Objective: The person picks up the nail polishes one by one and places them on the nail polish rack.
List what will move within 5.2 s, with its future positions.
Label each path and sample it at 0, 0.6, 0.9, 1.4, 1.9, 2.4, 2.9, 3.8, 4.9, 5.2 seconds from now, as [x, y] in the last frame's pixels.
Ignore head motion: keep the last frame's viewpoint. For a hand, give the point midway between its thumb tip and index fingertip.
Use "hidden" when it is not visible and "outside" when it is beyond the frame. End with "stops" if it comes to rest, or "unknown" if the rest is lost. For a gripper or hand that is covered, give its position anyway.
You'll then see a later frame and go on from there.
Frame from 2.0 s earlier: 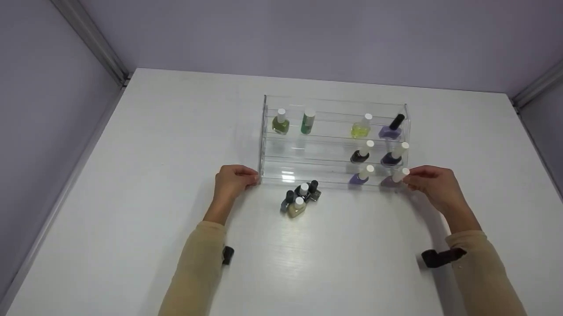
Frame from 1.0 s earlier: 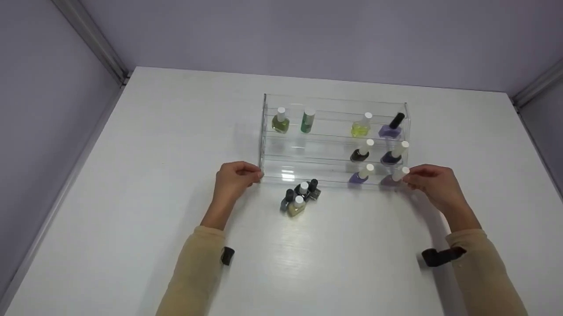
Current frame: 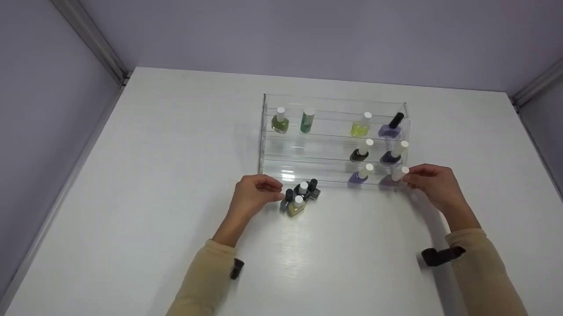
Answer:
blue-gray nail polish with black cap: [287, 200] [287, 200] [287, 200] [287, 200] [286, 200] [287, 200] [287, 199] [285, 194] [282, 180] [281, 177]
left hand: [283, 190] [289, 192] [290, 192] [290, 191] [291, 191] [292, 190] [291, 189] [288, 185] [283, 172] [283, 169]

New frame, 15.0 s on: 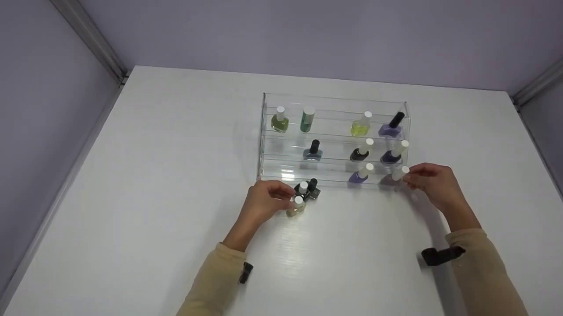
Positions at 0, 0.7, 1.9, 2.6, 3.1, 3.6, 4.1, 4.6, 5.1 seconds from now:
beige nail polish with white cap: [296, 206] [296, 207] [296, 207] [295, 207] [296, 206] [295, 206] [295, 206] [290, 202] [286, 191]
left hand: [295, 197] [300, 200] [301, 200] [300, 200] [300, 199] [299, 199] [299, 199] [294, 195] [289, 184]

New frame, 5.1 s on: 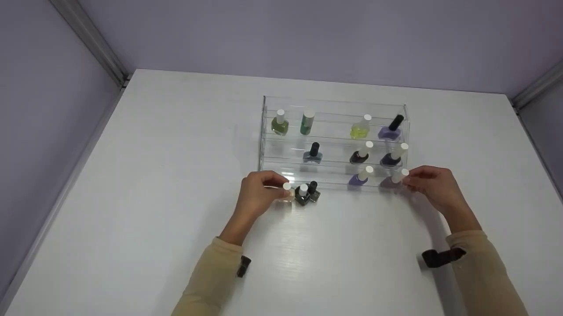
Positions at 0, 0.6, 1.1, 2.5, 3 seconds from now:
beige nail polish with white cap: [286, 194] [287, 184] [288, 179] [294, 172] [300, 171]
left hand: [289, 187] [291, 176] [292, 172] [299, 165] [304, 165]

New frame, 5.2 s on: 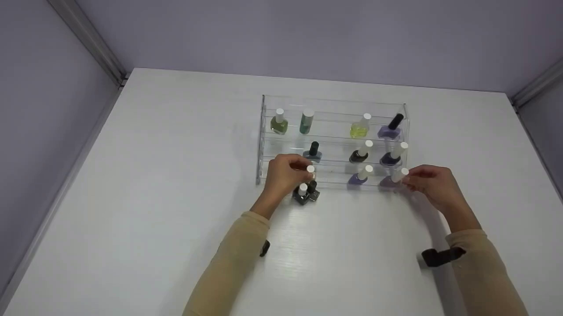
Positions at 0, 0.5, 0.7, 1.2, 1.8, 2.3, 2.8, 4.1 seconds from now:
left hand: [312, 170] [311, 169] [310, 169] [305, 168] [300, 172] [294, 179] [297, 184] [305, 187]

